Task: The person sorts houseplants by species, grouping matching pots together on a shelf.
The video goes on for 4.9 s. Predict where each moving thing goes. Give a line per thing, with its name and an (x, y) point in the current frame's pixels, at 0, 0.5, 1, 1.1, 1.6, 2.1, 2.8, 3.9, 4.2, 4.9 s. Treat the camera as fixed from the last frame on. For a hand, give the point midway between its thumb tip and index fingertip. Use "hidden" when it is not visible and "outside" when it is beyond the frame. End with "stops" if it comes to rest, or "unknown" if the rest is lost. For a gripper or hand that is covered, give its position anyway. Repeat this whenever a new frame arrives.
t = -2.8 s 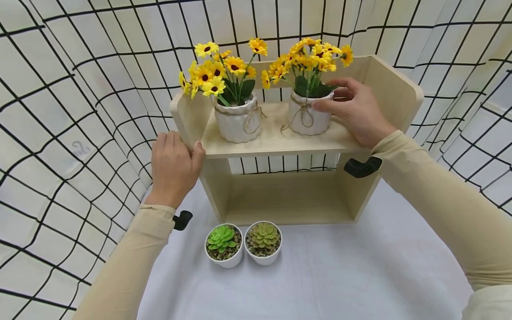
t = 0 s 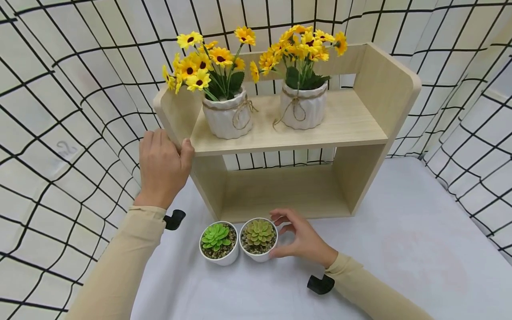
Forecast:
olive-green succulent in white pot: (258, 238) (258, 238) (259, 238) (259, 238) (260, 238) (271, 225) (292, 199) (308, 181) stops
right hand: (260, 232) (258, 233) (254, 237) (253, 237) (254, 237) (265, 226) (286, 199) (302, 180) (302, 179) (304, 196)

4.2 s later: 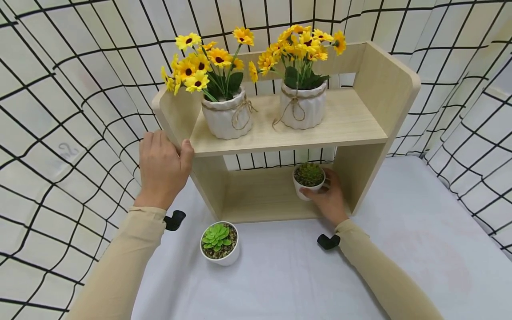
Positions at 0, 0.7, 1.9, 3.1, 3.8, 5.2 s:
bright green succulent in white pot: (220, 243) (220, 243) (220, 243) (220, 241) (226, 240) (257, 195)
right hand: (302, 179) (304, 195) (241, 231) (215, 240) (222, 239) (249, 195)

